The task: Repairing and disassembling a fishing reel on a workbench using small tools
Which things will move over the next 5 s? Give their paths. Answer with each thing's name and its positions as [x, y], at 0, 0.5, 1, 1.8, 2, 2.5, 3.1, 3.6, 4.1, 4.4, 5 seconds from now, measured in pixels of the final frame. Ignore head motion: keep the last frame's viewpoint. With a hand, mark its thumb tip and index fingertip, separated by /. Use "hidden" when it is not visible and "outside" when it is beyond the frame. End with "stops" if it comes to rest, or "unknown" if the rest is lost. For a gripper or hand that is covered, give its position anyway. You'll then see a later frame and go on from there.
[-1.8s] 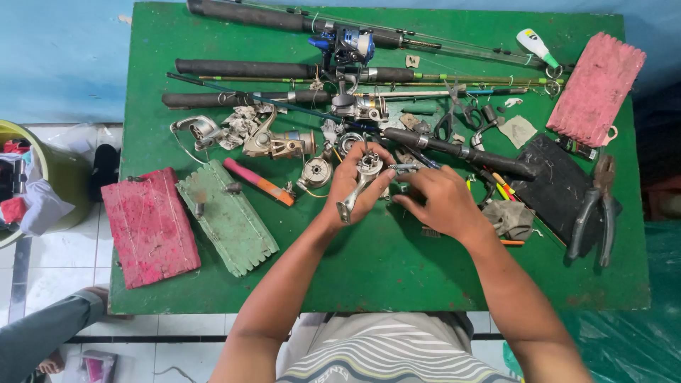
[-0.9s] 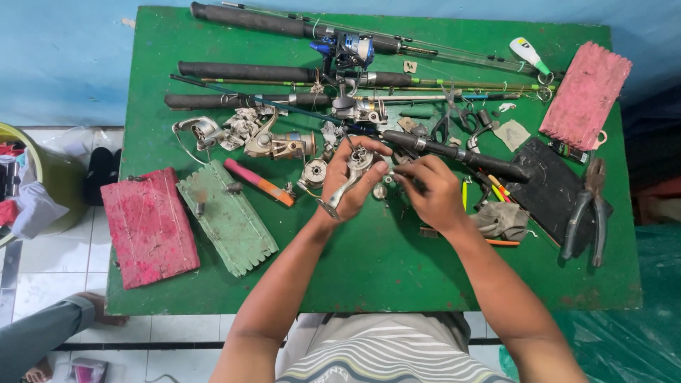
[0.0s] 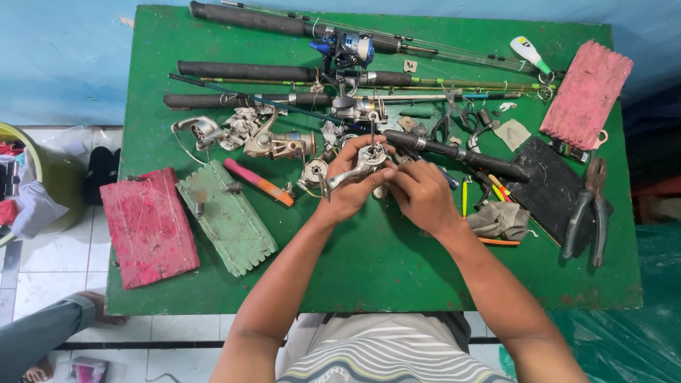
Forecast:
silver fishing reel body: [366, 163] [362, 158] [366, 168] [369, 169] [369, 167] [387, 174] [367, 160] [365, 158] [366, 166] [366, 166] [371, 168]
small purple-handled screwdriver: [441, 172] [441, 172] [441, 172] [441, 172] [441, 172] [424, 158] [462, 131] [412, 164] [404, 171] [406, 174] [409, 177]
thin metal reel shaft: [372, 132] [373, 134] [374, 136] [375, 140] [375, 141] [379, 138] [349, 139] [339, 160] [346, 183] [346, 184] hidden
left hand: [390, 172]/[381, 138] [384, 162]/[377, 131] [386, 170]/[385, 142] [392, 179]/[390, 145] [393, 179]/[390, 145] [403, 194]/[396, 138] [393, 174]/[373, 151] [385, 165]/[367, 146] [386, 171]/[382, 140] [388, 172]/[382, 142] [387, 169]/[390, 142]
right hand: [390, 175]/[390, 178] [426, 156]/[425, 155] [430, 165]/[434, 161] [431, 168]/[434, 164] [431, 166]/[434, 161] [433, 169]/[434, 161] [464, 155]/[458, 142] [409, 193]/[387, 172] stops

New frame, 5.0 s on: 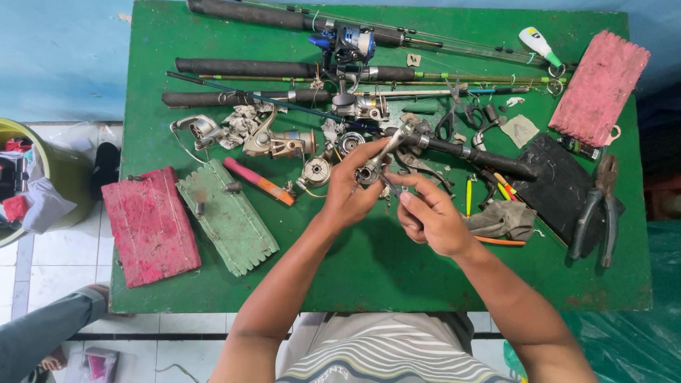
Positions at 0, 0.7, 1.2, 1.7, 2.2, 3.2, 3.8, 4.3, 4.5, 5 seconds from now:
silver fishing reel body: [371, 168] [374, 168] [375, 168] [376, 170] [377, 171] [383, 172] [394, 180] [387, 174] [374, 162] [378, 166]
small purple-handled screwdriver: [398, 189] [396, 184] [401, 182] [407, 185] [404, 183] [410, 185] [421, 194] [422, 193] [421, 186] [415, 190]
left hand: [387, 169]/[390, 141] [387, 172]/[390, 140] [386, 172]/[389, 140] [386, 171]/[388, 138] [385, 172]/[387, 140] [391, 180]/[390, 142] [398, 190]/[407, 148] [399, 178]/[396, 143] [387, 166]/[380, 130] [346, 158]/[388, 133]
right hand: [407, 194]/[389, 176] [406, 188]/[385, 173] [403, 184]/[401, 178] [402, 182]/[402, 174] [404, 182]/[406, 179] [408, 180]/[408, 176] [404, 182]/[403, 176] [410, 179]/[412, 177] [414, 184]/[415, 176] [413, 192]/[414, 184]

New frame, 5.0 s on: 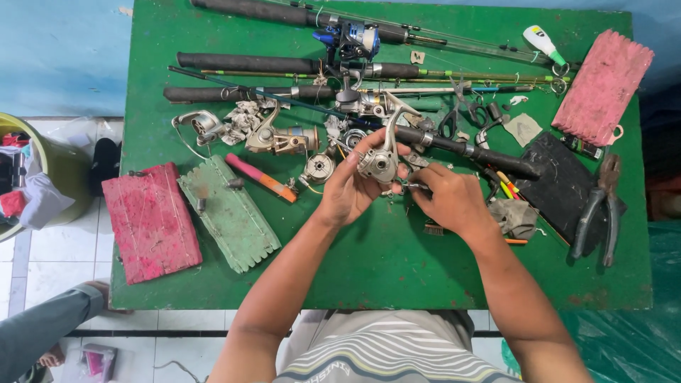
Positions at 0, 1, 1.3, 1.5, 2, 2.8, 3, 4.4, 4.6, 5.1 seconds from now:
silver fishing reel body: [381, 161] [382, 156] [382, 158] [380, 158] [380, 155] [405, 165] [406, 166] [383, 147] [388, 147] [404, 164]
small purple-handled screwdriver: [417, 186] [419, 186] [419, 186] [418, 187] [418, 188] [429, 192] [430, 192] hidden hidden [436, 194]
silver reel side cover: [379, 164] [380, 158] [380, 161] [378, 161] [377, 158] [405, 171] [408, 172] [436, 166] stops
round reel drive gear: hidden hidden hidden hidden hidden hidden hidden [381, 144] [386, 145] [403, 163]
thin metal reel shaft: [347, 148] [356, 137] [354, 130] [353, 131] [361, 125] [384, 135] [391, 145] [353, 123] [356, 121] [387, 134]
left hand: [350, 153]/[391, 128] [365, 169]/[392, 127] [356, 162]/[393, 122] [351, 152]/[390, 121] [353, 138]/[393, 126] [390, 163]/[408, 143] [395, 172]/[406, 152] [355, 144]/[377, 125] [363, 146]/[381, 126] [387, 155]/[403, 140]
right hand: [416, 188]/[416, 179] [417, 186]/[420, 180] [416, 188]/[419, 181] [416, 190]/[420, 183] [413, 192]/[421, 185] [398, 190]/[419, 152] [399, 184]/[416, 157] [437, 173]/[447, 153] [439, 170]/[448, 152] [415, 175]/[422, 164]

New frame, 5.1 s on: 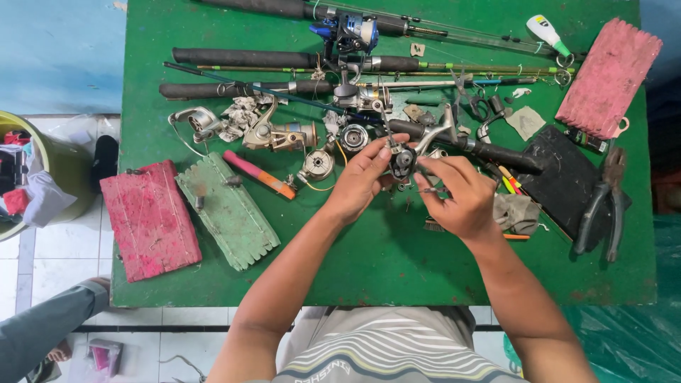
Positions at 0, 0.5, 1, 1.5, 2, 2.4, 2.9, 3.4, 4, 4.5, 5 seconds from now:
silver fishing reel body: [403, 160] [408, 164] [397, 154] [383, 144] [384, 144] [384, 145] [395, 149] [411, 164] [412, 165] [408, 163] [383, 145]
small purple-handled screwdriver: [436, 190] [430, 188] [464, 173] [429, 184] [444, 168] [436, 165] [451, 183] [435, 187] [443, 187] [444, 184] [438, 175]
round reel drive gear: [402, 159] [400, 155] [398, 152] [382, 140] [383, 140] [383, 141] [394, 146] [415, 163] [415, 166] [417, 166] [454, 146]
thin metal reel shaft: [386, 129] [401, 134] [380, 120] [358, 113] [358, 113] [360, 113] [373, 119] [401, 133] [401, 135] [397, 134] [360, 118]
left hand: [386, 150]/[403, 135] [407, 170]/[413, 144] [393, 158]/[397, 131] [376, 147]/[381, 120] [376, 148]/[381, 121] [376, 147]/[382, 122] [385, 155]/[391, 127] [405, 170]/[413, 140] [405, 171]/[413, 142] [411, 184]/[413, 143] [389, 159]/[384, 121]
right hand: [414, 171]/[421, 159] [415, 168]/[419, 160] [447, 151]/[451, 146] [424, 184]/[422, 170] [445, 168]/[444, 154] [436, 157]/[429, 149] [432, 160]/[434, 150] [411, 169]/[421, 152] [414, 165]/[421, 154] [413, 162]/[421, 154] [463, 152]/[466, 140]

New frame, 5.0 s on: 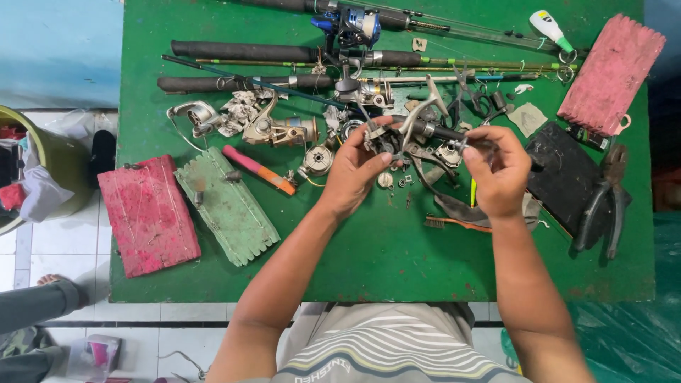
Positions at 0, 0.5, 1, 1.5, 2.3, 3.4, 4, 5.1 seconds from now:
silver fishing reel body: [386, 141] [381, 136] [395, 146] [407, 155] [379, 131] [378, 225] [302, 218] [288, 179]
small purple-handled screwdriver: [442, 172] [437, 164] [455, 181] [436, 193] [464, 180] [505, 151] [488, 151] [469, 156]
round reel drive gear: [459, 144] [433, 152] hidden hidden hidden hidden hidden hidden
thin metal reel shaft: [364, 114] [354, 107] [372, 112] [393, 127] [410, 157] [496, 134] [448, 162] [428, 169]
left hand: [392, 156]/[388, 117] [386, 153]/[381, 114] [386, 149]/[396, 119] [399, 160]/[406, 132] [366, 137]/[374, 108] [387, 223]/[394, 217] [295, 216]/[292, 199] [347, 203]/[332, 189]
right hand: [467, 149]/[471, 138] [434, 156]/[436, 145] [430, 157]/[434, 147] [414, 168]/[418, 163] [434, 174]/[439, 170] [515, 138]/[513, 116] [480, 141]/[478, 127] [461, 141]/[457, 129]

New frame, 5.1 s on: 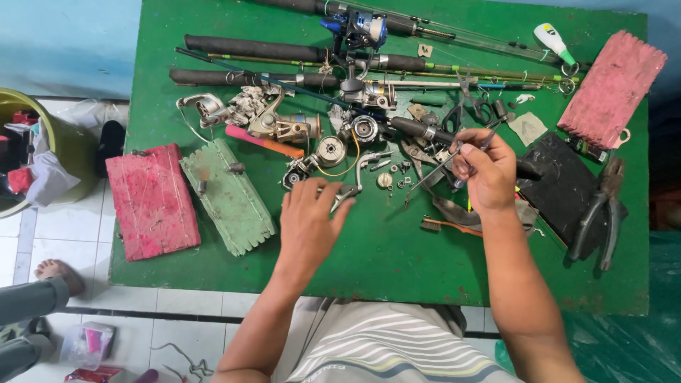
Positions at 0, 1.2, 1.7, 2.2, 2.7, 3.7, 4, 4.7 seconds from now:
small purple-handled screwdriver: [473, 161] [468, 163] [467, 164] [464, 162] [466, 162] [438, 167] [454, 172] [437, 163]
thin metal reel shaft: [433, 172] [435, 176] [429, 175] [427, 159] [425, 151] [387, 166] [412, 171] [403, 137]
left hand: [354, 201]/[340, 187] [344, 199]/[349, 191] [372, 208]/[361, 191] [419, 179]/[411, 145] [409, 147]/[433, 143] [420, 160]/[425, 149] [418, 164]/[430, 140] [392, 144]/[406, 124]
right hand: [466, 146]/[463, 135] [461, 146]/[454, 135] [458, 146]/[451, 135] [449, 146]/[448, 136] [453, 149]/[453, 135] [428, 164]/[426, 146] [447, 154]/[439, 150] [434, 163]/[423, 138]

